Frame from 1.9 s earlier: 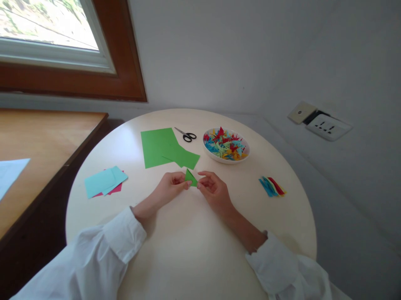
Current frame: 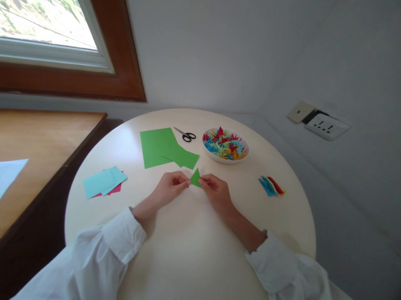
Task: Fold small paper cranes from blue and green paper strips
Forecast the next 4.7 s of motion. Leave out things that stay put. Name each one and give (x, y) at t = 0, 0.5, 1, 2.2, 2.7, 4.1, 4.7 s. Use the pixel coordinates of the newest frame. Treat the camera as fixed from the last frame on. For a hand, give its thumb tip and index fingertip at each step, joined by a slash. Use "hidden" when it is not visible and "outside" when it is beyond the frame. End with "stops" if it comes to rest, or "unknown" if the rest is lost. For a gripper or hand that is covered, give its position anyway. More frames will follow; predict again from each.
small folded green paper: (195, 178) (195, 179) (194, 180) (196, 181) (197, 180) (189, 169) (188, 167)
left hand: (191, 183)/(188, 187) (192, 183)/(190, 186) (193, 183)/(191, 186) (189, 184)/(188, 187) (192, 183)/(193, 187) (185, 173)/(185, 175) (185, 173)/(183, 175)

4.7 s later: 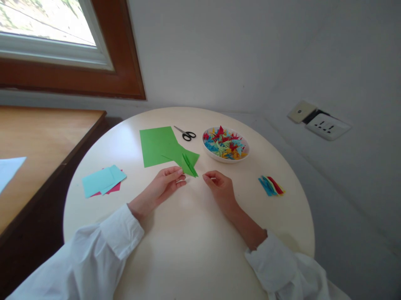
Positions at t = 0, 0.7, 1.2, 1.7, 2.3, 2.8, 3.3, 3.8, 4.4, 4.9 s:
small folded green paper: (188, 167) (198, 180) (188, 177) (190, 182) (188, 179) (188, 181) (189, 182) (194, 179) (199, 180) (199, 179)
left hand: (185, 172)/(184, 174) (196, 185)/(193, 188) (188, 173)/(183, 176) (191, 179)/(187, 176) (195, 183)/(193, 175) (194, 182)/(194, 178) (194, 183)/(196, 180) (193, 183)/(193, 178) (192, 184)/(195, 182) (191, 182)/(192, 182)
right hand: (203, 176)/(203, 178) (196, 184)/(197, 186) (198, 183)/(198, 185) (195, 188)/(192, 177) (198, 184)/(195, 183) (197, 185)/(194, 183) (196, 186)/(194, 184) (198, 183)/(197, 183) stops

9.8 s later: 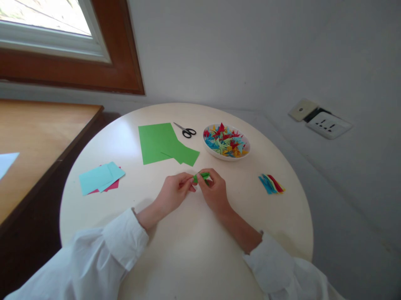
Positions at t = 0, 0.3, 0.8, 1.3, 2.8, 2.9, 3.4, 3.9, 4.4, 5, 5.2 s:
small folded green paper: (200, 178) (200, 178) (200, 178) (199, 178) (196, 179) (196, 179) (196, 178) (193, 174) (192, 173) (190, 176) (189, 177)
left hand: (194, 180)/(197, 185) (194, 180)/(196, 187) (195, 180)/(197, 185) (195, 180)/(196, 186) (194, 180)/(195, 186) (194, 180)/(195, 185) (195, 178)/(196, 171) (192, 176)/(191, 167) (191, 178)/(194, 176) stops

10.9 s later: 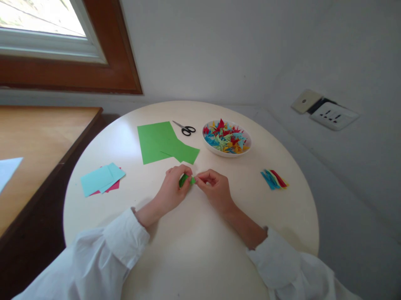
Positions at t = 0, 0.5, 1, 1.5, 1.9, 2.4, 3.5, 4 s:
small folded green paper: (187, 179) (188, 179) (187, 178) (187, 179) (191, 174) (192, 175) stops
left hand: (188, 178)/(191, 178) (187, 178)/(191, 177) (187, 177)/(190, 176) (187, 177)/(190, 176) (188, 177)/(188, 173) (187, 180)/(189, 177) (195, 177)/(187, 170) (194, 177)/(187, 170)
right hand: (195, 179)/(196, 180) (197, 176)/(200, 170) (197, 176)/(199, 168) (194, 178)/(196, 167) (199, 174)/(200, 168) (196, 175)/(197, 167) (196, 175)/(192, 174) (198, 175)/(190, 174)

